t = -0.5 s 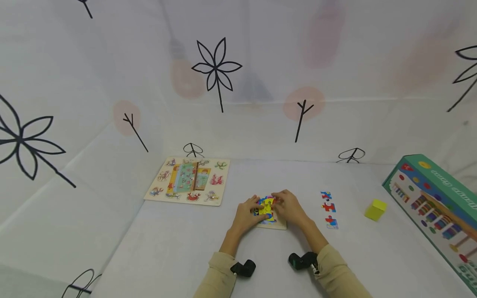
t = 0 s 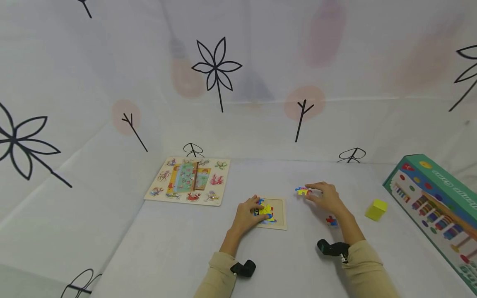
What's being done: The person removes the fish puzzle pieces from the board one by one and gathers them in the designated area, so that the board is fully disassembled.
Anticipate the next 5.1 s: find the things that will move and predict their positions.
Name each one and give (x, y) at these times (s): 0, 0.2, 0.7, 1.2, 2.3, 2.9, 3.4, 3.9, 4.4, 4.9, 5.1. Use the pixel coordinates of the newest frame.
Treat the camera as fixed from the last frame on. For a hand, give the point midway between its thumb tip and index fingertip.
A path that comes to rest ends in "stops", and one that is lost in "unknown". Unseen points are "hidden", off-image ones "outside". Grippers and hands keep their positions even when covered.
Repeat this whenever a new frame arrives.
yellow puzzle piece with red and blue edge: (303, 190) (312, 190) stops
yellow fish body puzzle piece: (268, 210) (268, 210) (268, 210) (268, 210) (268, 210) (268, 210) (268, 210) (269, 209) (281, 205) (312, 200) (316, 200)
right hand: (313, 192) (322, 192) (323, 195) (323, 196) (325, 190) (283, 207) (277, 212) (278, 210) (291, 205) (324, 203) (329, 203)

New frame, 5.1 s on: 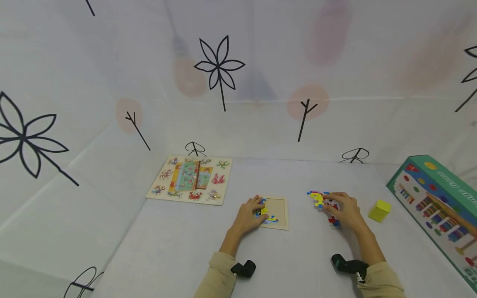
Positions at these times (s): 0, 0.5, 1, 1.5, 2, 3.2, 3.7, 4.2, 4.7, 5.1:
right hand: (331, 203) (330, 205) (328, 206) (329, 207) (329, 207) (286, 218) (282, 223) stops

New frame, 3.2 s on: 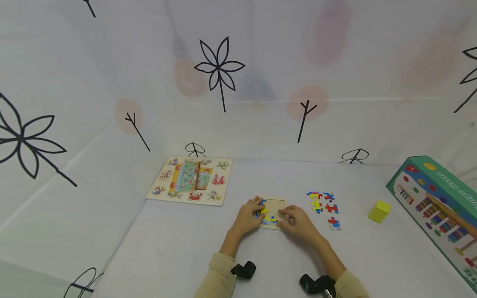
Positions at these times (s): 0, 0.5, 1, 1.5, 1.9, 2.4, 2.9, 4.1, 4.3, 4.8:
light blue and yellow fish belly puzzle piece: (271, 220) (271, 220) (271, 220) (271, 220) (270, 220) (270, 219) (291, 214) (318, 221) stops
right hand: (286, 218) (282, 224) (280, 222) (280, 222) (279, 222) (279, 221) (301, 215) (331, 223) stops

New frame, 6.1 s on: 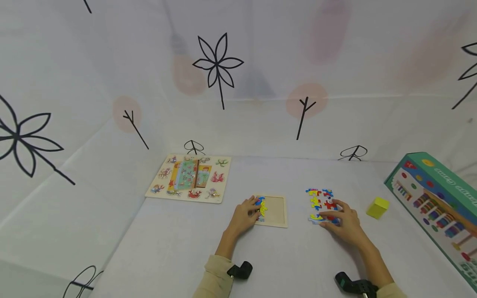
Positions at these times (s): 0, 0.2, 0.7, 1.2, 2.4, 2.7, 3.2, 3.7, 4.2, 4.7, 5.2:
blue corner puzzle piece: (260, 200) (260, 200) (260, 200) (260, 200) (260, 200) (260, 200) (259, 200) (259, 201) (260, 199) (265, 194) (293, 189)
right hand: (329, 221) (329, 221) (330, 222) (330, 219) (275, 197) (274, 198) (270, 200) (270, 200) (268, 200) (274, 195) (301, 188)

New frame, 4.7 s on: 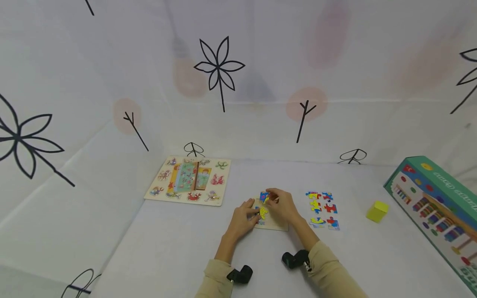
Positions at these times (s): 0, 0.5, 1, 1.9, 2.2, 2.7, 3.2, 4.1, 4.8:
blue corner puzzle piece: (265, 197) (293, 192) (300, 195) stops
right hand: (274, 198) (301, 191) (309, 193) (312, 194) (311, 194) (312, 194) (312, 194) (310, 189) (275, 203)

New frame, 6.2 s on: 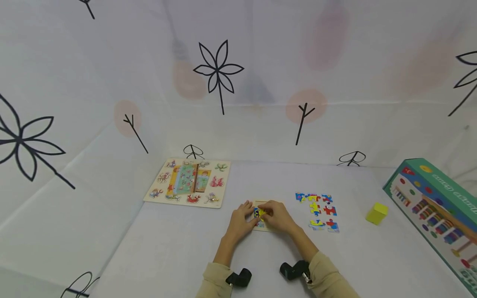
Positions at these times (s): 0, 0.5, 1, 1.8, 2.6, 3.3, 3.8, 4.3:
fish eye puzzle piece: (259, 213) (260, 212) (278, 202) (303, 207) stops
right hand: (267, 212) (267, 212) (287, 203) (313, 208) (312, 211) (313, 210) (310, 207) (279, 214)

